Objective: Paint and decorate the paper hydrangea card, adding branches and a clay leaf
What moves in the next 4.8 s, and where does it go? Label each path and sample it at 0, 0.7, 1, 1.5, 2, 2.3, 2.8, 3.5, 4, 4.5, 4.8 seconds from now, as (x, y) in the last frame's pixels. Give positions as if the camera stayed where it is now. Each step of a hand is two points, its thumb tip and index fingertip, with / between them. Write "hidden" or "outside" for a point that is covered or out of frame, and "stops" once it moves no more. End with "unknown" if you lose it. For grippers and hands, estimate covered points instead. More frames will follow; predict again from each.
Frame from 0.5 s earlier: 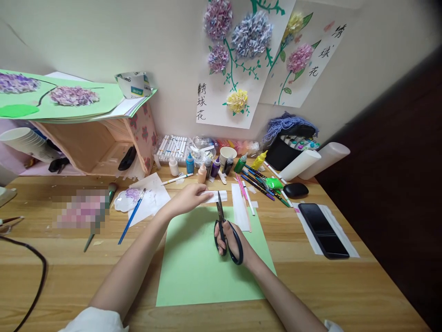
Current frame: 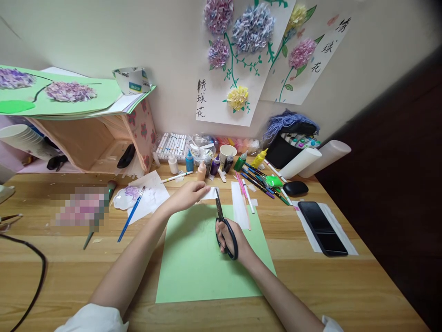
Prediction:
left hand: (212, 187)/(201, 197) (213, 188)/(200, 197) (211, 187)/(201, 196) (213, 184)/(208, 196) (212, 185)/(204, 195) (212, 184)/(202, 195) (217, 189)/(204, 199) (216, 188)/(205, 198) (206, 187)/(194, 195) (203, 181)/(191, 190) (209, 185)/(198, 195)
right hand: (218, 220)/(217, 232) (218, 220)/(217, 231) (236, 214)/(214, 232) (226, 222)/(214, 236) (224, 220)/(215, 233) (221, 222)/(216, 233) (231, 222)/(215, 234) (225, 222)/(218, 233) (220, 219)/(217, 232) (228, 215)/(206, 239) (227, 215)/(209, 235)

